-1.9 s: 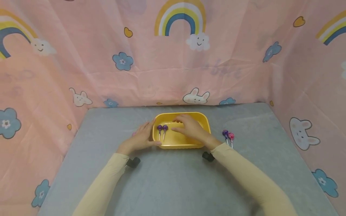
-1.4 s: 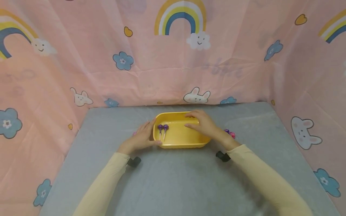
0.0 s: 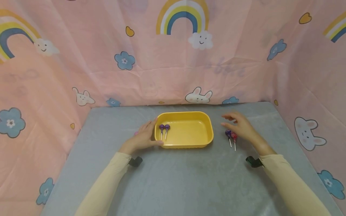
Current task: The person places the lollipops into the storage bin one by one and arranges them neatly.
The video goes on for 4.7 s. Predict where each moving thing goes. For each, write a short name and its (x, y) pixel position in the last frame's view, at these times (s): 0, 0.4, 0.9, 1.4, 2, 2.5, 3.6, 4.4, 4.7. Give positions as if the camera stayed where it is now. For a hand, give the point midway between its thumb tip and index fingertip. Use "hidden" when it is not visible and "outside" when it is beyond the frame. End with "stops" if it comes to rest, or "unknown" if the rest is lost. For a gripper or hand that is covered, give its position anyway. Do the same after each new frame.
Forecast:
purple lollipop: (228, 135) (228, 135) (229, 135) (228, 135) (228, 134) (226, 130) (215, 119) (205, 118) (201, 118)
right hand: (226, 119) (230, 125) (232, 129) (231, 131) (231, 131) (230, 126) (219, 117) (208, 116) (205, 115)

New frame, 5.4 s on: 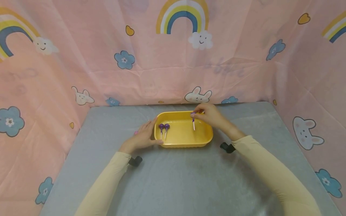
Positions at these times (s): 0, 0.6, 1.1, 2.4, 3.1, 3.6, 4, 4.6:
purple lollipop: (193, 117) (187, 118) (181, 120) (172, 124) (171, 127) stops
right hand: (197, 115) (192, 116) (186, 118) (176, 122) (175, 124) stops

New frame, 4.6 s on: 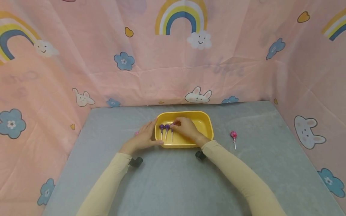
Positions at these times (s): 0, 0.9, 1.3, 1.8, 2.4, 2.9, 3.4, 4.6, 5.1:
right hand: (176, 126) (177, 127) (177, 127) (176, 127) (176, 127) (176, 127) (177, 126) (180, 119) (193, 117)

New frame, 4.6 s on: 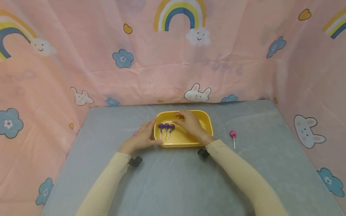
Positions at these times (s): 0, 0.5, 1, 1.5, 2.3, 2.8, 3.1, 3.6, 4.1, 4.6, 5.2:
pink lollipop: (233, 135) (233, 135) (233, 135) (233, 135) (232, 133) (232, 132) (232, 132) (229, 127) (221, 121) (213, 118) (202, 117)
right hand: (179, 118) (192, 116) (216, 117) (228, 122) (235, 130) (235, 130) (235, 129) (232, 124) (224, 119) (215, 116) (205, 116)

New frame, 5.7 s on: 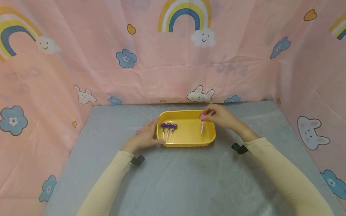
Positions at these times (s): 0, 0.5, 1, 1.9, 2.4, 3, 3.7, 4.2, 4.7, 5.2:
pink lollipop: (202, 118) (198, 118) (193, 118) (184, 121) (182, 123) (181, 126) (180, 128) stops
right hand: (205, 117) (201, 116) (196, 116) (188, 120) (186, 121) (185, 124) stops

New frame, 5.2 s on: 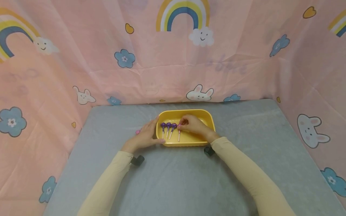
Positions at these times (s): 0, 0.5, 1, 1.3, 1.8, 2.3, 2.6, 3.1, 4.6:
right hand: (183, 126) (183, 126) (183, 125) (183, 125) (184, 124) (185, 124) (189, 123) (200, 119) unknown

